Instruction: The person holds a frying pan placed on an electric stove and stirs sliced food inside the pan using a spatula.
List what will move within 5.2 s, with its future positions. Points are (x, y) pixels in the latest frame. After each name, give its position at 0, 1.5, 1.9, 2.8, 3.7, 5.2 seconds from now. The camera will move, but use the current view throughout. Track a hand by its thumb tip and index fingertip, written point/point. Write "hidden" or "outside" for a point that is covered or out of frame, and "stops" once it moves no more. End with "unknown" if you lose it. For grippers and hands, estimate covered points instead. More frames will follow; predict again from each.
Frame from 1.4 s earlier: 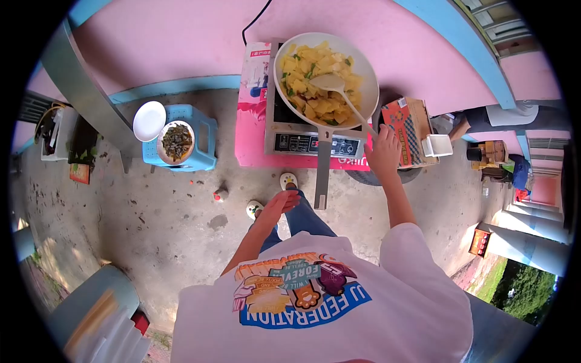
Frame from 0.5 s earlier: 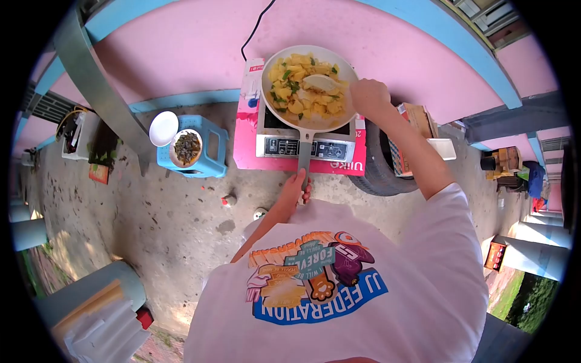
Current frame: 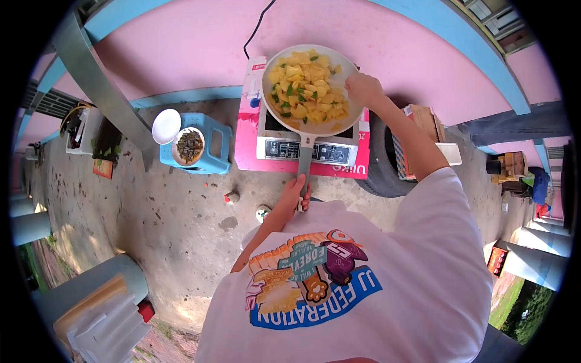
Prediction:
cream plastic spatula: (341, 85) (325, 103) (320, 90) (358, 100) (346, 92) (325, 61)
right hand: (354, 87)/(354, 87) (340, 108)/(344, 112) (359, 100)/(358, 99) (384, 98)/(386, 99) (360, 94)/(363, 98) (350, 75)/(344, 68)

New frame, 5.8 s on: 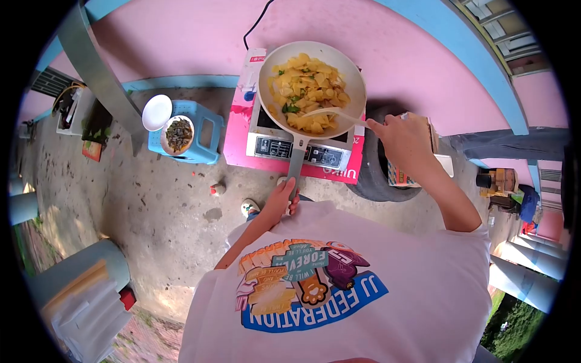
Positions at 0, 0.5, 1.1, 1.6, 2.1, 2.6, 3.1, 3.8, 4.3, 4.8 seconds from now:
cream plastic spatula: (336, 111) (305, 99) (307, 88) (337, 89) (358, 90) (324, 96) (322, 122) (313, 89) (312, 90) (312, 80)
right hand: (384, 139)/(371, 124) (324, 128)/(324, 127) (325, 104)/(326, 103) (353, 97)/(351, 99) (388, 89)/(386, 86) (344, 105)/(343, 102) (357, 149)/(351, 136) (350, 126)/(346, 115) (349, 124)/(341, 107) (347, 110)/(339, 93)

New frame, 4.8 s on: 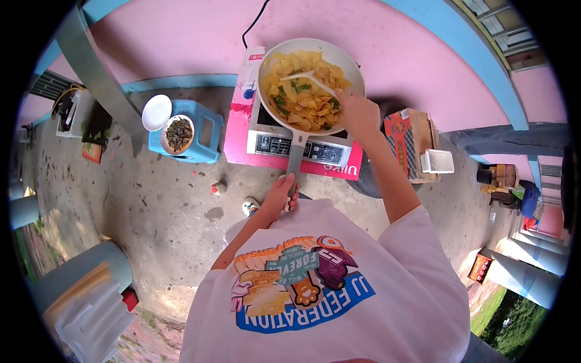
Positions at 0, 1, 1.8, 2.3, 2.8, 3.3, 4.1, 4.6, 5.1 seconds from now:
cream plastic spatula: (311, 76) (296, 45) (308, 66) (313, 77) (327, 105) (335, 106) (308, 86) (295, 79) (283, 78)
left hand: (292, 173)/(296, 187) (292, 173)/(296, 187) (293, 174)/(297, 188) (293, 174)/(297, 188) (292, 174)/(297, 187) (267, 195)/(270, 198) (241, 230)/(247, 229) stops
right hand: (346, 105)/(339, 88) (347, 61)/(332, 50) (350, 76)/(347, 74) (345, 99)/(341, 93) (365, 142)/(355, 126) (367, 146)/(361, 131) (346, 124)/(337, 109) (333, 95)/(331, 92) (310, 78)/(309, 73)

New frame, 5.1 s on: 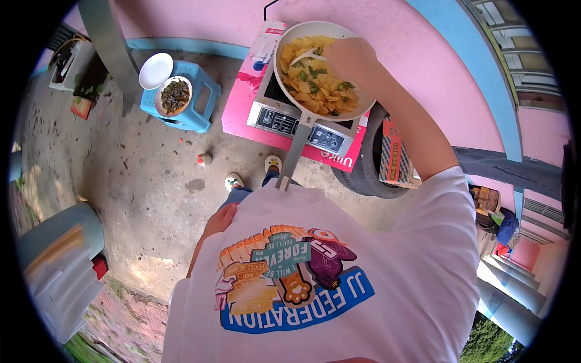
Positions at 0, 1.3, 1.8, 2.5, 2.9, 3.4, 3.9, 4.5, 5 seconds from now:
cream plastic spatula: (310, 54) (318, 60) (315, 67) (332, 109) (369, 82) (365, 70) (385, 75) (353, 75) (355, 92)
left hand: (233, 205)/(238, 205) (231, 205)/(235, 204) (233, 204)/(237, 204) (283, 164)/(287, 169) (291, 159)/(296, 171) stops
right hand: (338, 60)/(337, 56) (356, 73)/(348, 67) (336, 97)/(335, 96) (367, 130)/(364, 128) (406, 92)/(403, 89) (381, 72)/(381, 73) (403, 63)/(407, 65) (393, 89)/(390, 88) (377, 78)/(379, 81)

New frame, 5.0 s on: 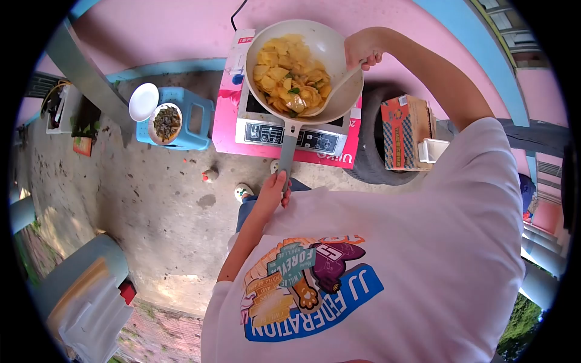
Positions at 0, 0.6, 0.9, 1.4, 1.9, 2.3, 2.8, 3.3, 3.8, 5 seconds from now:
cream plastic spatula: (334, 91) (337, 77) (343, 87) (334, 75) (293, 87) (356, 95) (311, 35) (296, 47) (279, 35) (293, 65)
right hand: (354, 70)/(358, 73) (381, 83)/(380, 79) (363, 85)/(368, 89) (384, 84)/(379, 79) (326, 86)/(323, 93) (394, 91)/(397, 93) (343, 49)/(337, 45) (357, 54)/(335, 45) (330, 35)/(310, 30) (339, 56)/(333, 56)

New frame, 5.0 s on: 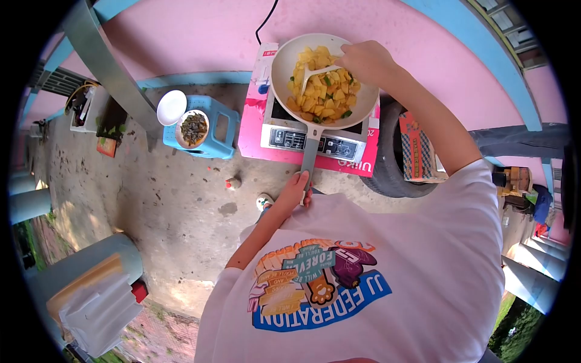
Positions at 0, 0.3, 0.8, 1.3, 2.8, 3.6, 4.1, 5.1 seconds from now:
cream plastic spatula: (314, 73) (306, 90) (318, 114) (355, 76) (327, 81) (336, 92) (364, 91) (356, 85)
right hand: (353, 65)/(349, 65) (342, 87)/(339, 87) (341, 148)/(342, 146) (390, 92)/(390, 88) (361, 97)/(361, 96) (352, 97)/(350, 103) (378, 88)/(386, 95) (387, 113)/(386, 105)

